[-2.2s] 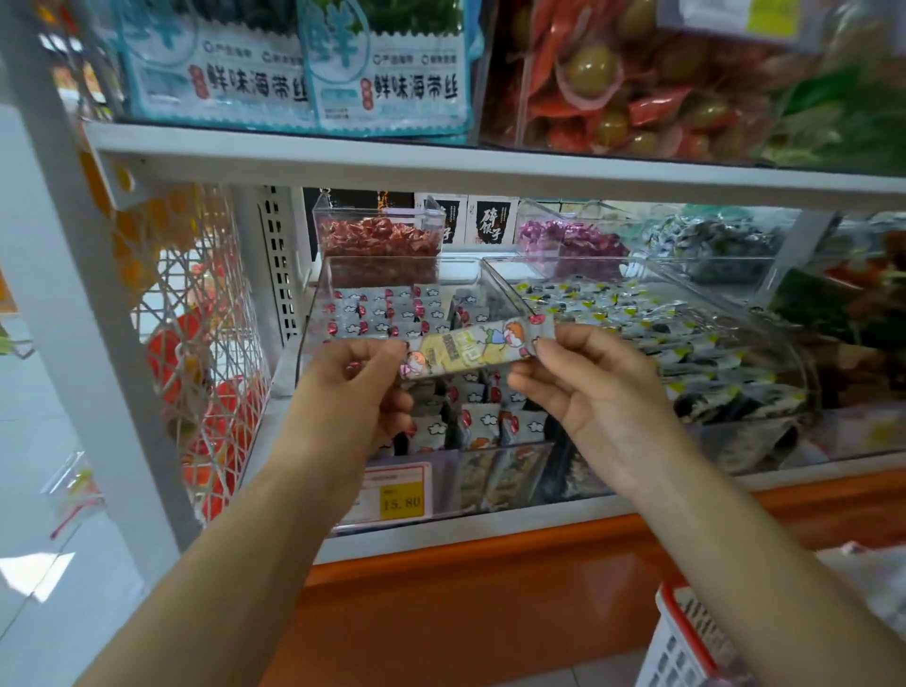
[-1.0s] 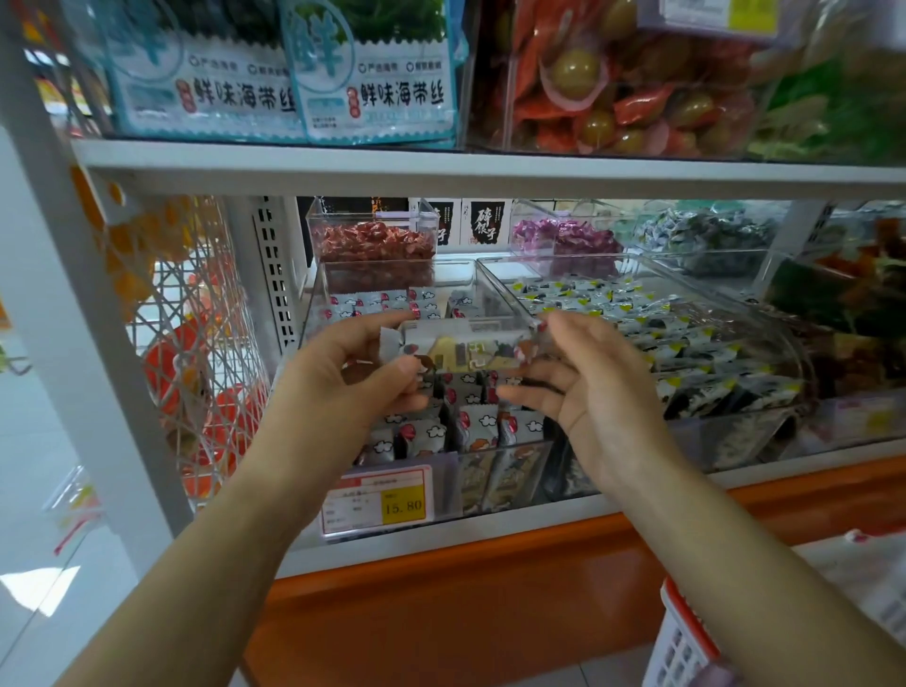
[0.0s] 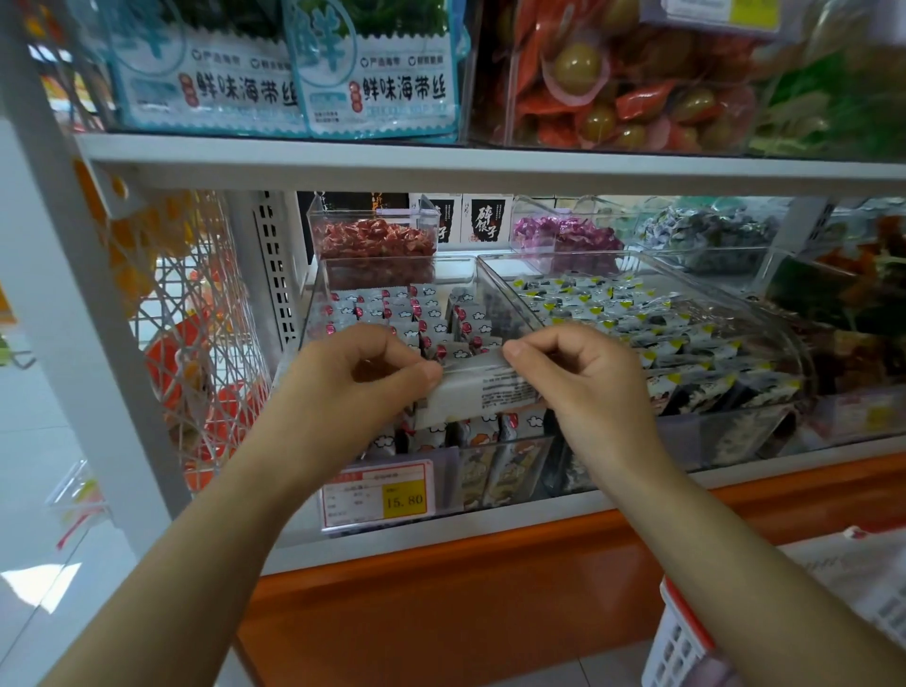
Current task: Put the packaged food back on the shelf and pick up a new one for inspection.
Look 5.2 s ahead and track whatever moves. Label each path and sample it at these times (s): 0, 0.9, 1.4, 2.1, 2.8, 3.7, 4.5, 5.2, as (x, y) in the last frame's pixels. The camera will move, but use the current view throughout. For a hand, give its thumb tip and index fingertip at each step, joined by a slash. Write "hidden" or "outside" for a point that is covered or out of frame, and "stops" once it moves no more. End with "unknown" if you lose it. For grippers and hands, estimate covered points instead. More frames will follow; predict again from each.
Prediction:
small cartoon-printed snack packet: (474, 390) (472, 395) (466, 355) (389, 296) hidden hidden hidden hidden
small cartoon-printed snack packet: hidden hidden hidden hidden hidden (379, 280) (492, 354) (488, 349)
left hand: (440, 364)/(429, 378) (425, 371)/(432, 358) (411, 330)/(429, 348) (431, 370)/(393, 328) (389, 370)/(351, 329) (383, 362)/(361, 333) (423, 335)/(434, 360) (423, 366)/(424, 339)
right hand: (501, 345)/(500, 360) (520, 366)/(506, 381) (498, 350)/(493, 313) (372, 286)/(387, 274) (359, 295)/(359, 297) (403, 241)/(400, 241) (563, 347)/(550, 339) (563, 328)/(563, 341)

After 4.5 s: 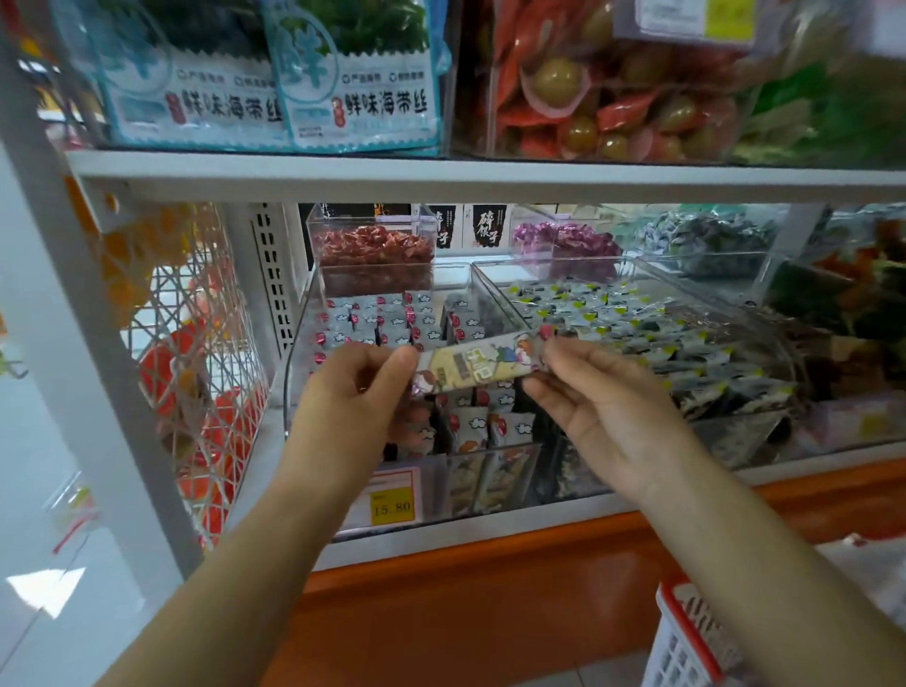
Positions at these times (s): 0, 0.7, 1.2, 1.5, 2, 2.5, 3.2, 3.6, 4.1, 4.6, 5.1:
small cartoon-printed snack packet: (477, 363) (473, 357) (468, 376) (474, 386) (463, 411) (459, 401) (439, 365) (440, 301) (367, 296) hidden hidden
left hand: (408, 344)/(420, 368) (409, 374)/(409, 348) (420, 358)/(413, 344) (433, 376)/(442, 341) (421, 387)/(428, 403) (431, 392)/(429, 367) (390, 352)/(404, 337) (392, 337)/(361, 293) (364, 356)/(334, 323) (371, 361)/(344, 339) (351, 339)/(343, 329)
right hand: (548, 355)/(535, 347) (547, 336)/(548, 349) (509, 373)/(506, 351) (505, 353)/(499, 363) (484, 373)/(483, 394) (484, 365)/(477, 386) (481, 373)/(466, 331) (451, 292)/(465, 270) (355, 301)/(360, 276) (363, 294)/(356, 295) (409, 238)/(414, 242)

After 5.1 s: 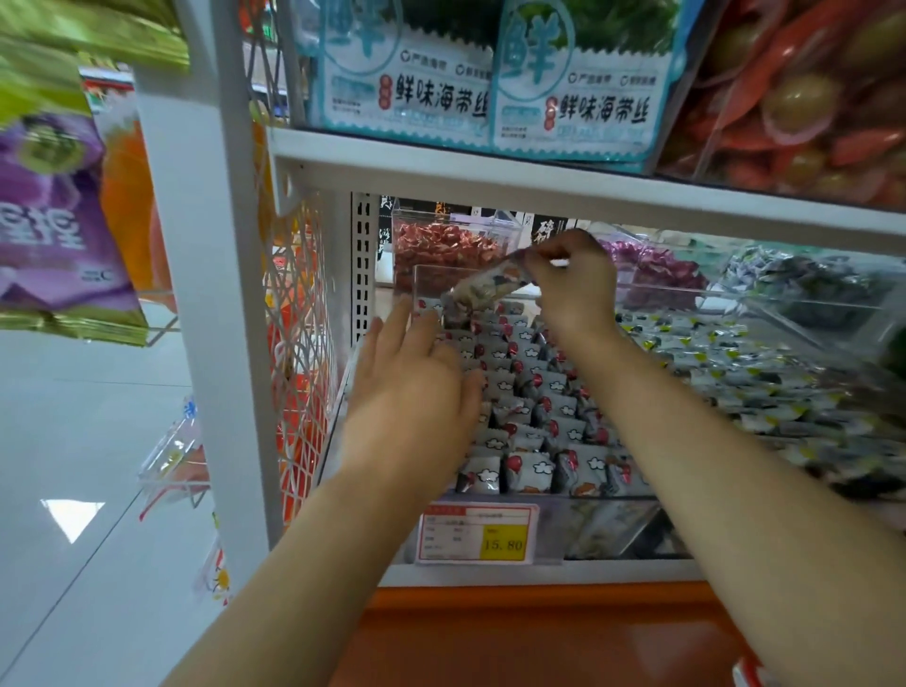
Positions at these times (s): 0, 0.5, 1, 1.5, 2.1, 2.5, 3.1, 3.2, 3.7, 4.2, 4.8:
small cartoon-printed snack packet: (488, 285) (597, 391) (587, 390) (630, 379) (609, 398) (616, 409) (618, 439) (604, 445) (586, 435) (593, 450) (560, 398)
left hand: (477, 354)/(457, 338) (518, 371)/(528, 374) (486, 364)/(514, 399) (559, 399)/(571, 415) (543, 398)/(529, 393) (553, 405)/(574, 358) (558, 415)/(585, 407) (541, 402)/(569, 424) (522, 379)/(529, 403) (563, 428)/(577, 372) (509, 364)/(522, 372)
right hand: (528, 251)/(531, 255) (676, 376)/(670, 388) (673, 424)/(654, 392) (707, 391)/(717, 393) (692, 387)/(674, 384) (658, 412)/(650, 373) (659, 400)/(660, 427) (651, 405)/(649, 431) (631, 413)/(633, 429) (639, 441)/(633, 448) (620, 437)/(590, 384)

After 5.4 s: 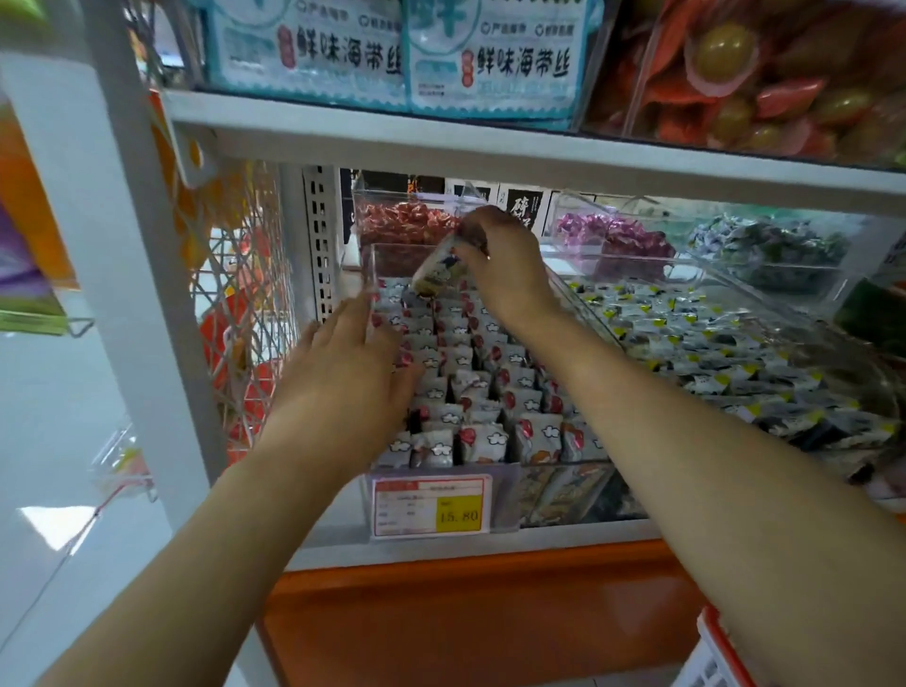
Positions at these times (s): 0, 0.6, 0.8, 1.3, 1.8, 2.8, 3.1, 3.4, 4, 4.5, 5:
small cartoon-printed snack packet: hidden hidden hidden (454, 256) (569, 353) (578, 373) (581, 390) (567, 404) (539, 340) (558, 267) (497, 252)
left hand: (417, 353)/(396, 317) (417, 351)/(397, 322) (417, 351)/(397, 319) (415, 327)/(401, 291) (500, 334)/(507, 342) (536, 368)/(532, 324) (545, 385)/(554, 330) (530, 365)/(525, 385) (508, 344)/(488, 287) (494, 310)/(456, 285) (488, 304)/(429, 299)
right hand: (459, 235)/(460, 235) (429, 258)/(419, 258) (417, 282)/(418, 277) (494, 226)/(493, 232) (646, 332)/(643, 344) (635, 365)/(620, 346) (616, 364)/(618, 374) (602, 356)/(596, 390) (571, 365)/(579, 309) (572, 258)/(583, 272) (508, 233)/(529, 247)

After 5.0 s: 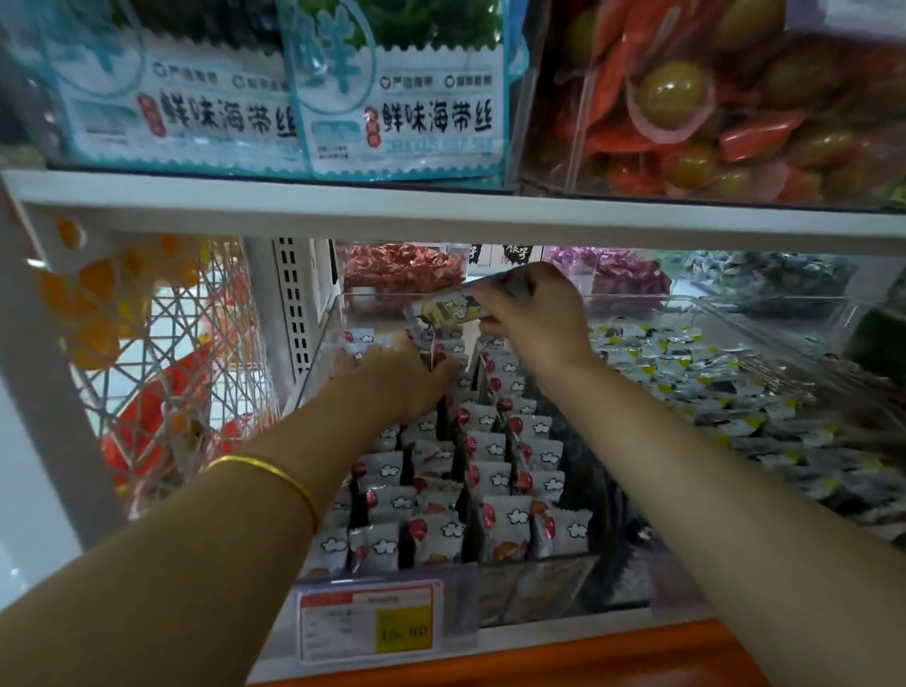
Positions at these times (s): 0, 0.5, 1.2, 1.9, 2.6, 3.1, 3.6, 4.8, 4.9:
small cartoon-printed snack packet: (460, 305) (396, 314) hidden hidden hidden hidden hidden hidden hidden
small cartoon-printed snack packet: (436, 538) (436, 538) (436, 538) (441, 532) (486, 460) (514, 454) (526, 487) (520, 503) (493, 465)
left hand: (458, 357)/(400, 351) (454, 386)/(401, 338) (377, 452)/(390, 371) (453, 581)/(392, 445) (367, 433)/(415, 464) (411, 447)/(426, 482) (447, 458)/(449, 443) (457, 487)/(465, 454) (426, 454)/(443, 443)
right hand: (471, 284)/(495, 298) (389, 304)/(412, 297) (454, 351)/(430, 347) (431, 493)/(436, 504) (584, 480)/(577, 457) (616, 454)/(602, 440) (578, 477)/(580, 442) (591, 455)/(552, 473) (558, 499)/(541, 422)

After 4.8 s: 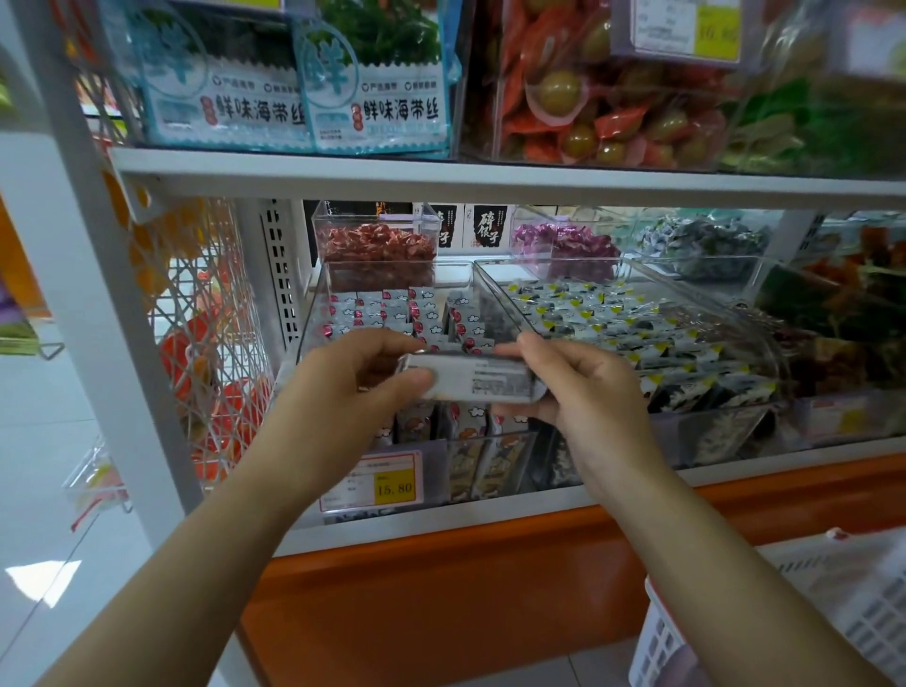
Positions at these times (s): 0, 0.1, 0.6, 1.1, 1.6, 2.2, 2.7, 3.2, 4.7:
small cartoon-printed snack packet: (471, 378) (451, 352) (465, 385) (435, 408) (408, 428) stops
small cartoon-printed snack packet: hidden hidden hidden hidden (403, 393) (456, 332) (444, 337) (454, 352) (435, 329)
left hand: (427, 368)/(432, 349) (404, 348)/(417, 345) (372, 398)/(402, 378) (374, 390)/(385, 360) (376, 380)/(390, 353) (397, 334)/(415, 349) (382, 339)/(387, 344) (412, 356)/(401, 323) (383, 321)/(402, 320)
right hand: (515, 339)/(492, 356) (490, 358)/(482, 318) (478, 358)/(483, 333) (386, 420)/(394, 407) (398, 391)/(401, 385) (519, 319)/(518, 324) (511, 335)/(495, 334) (502, 341)/(503, 327) (466, 348)/(467, 299)

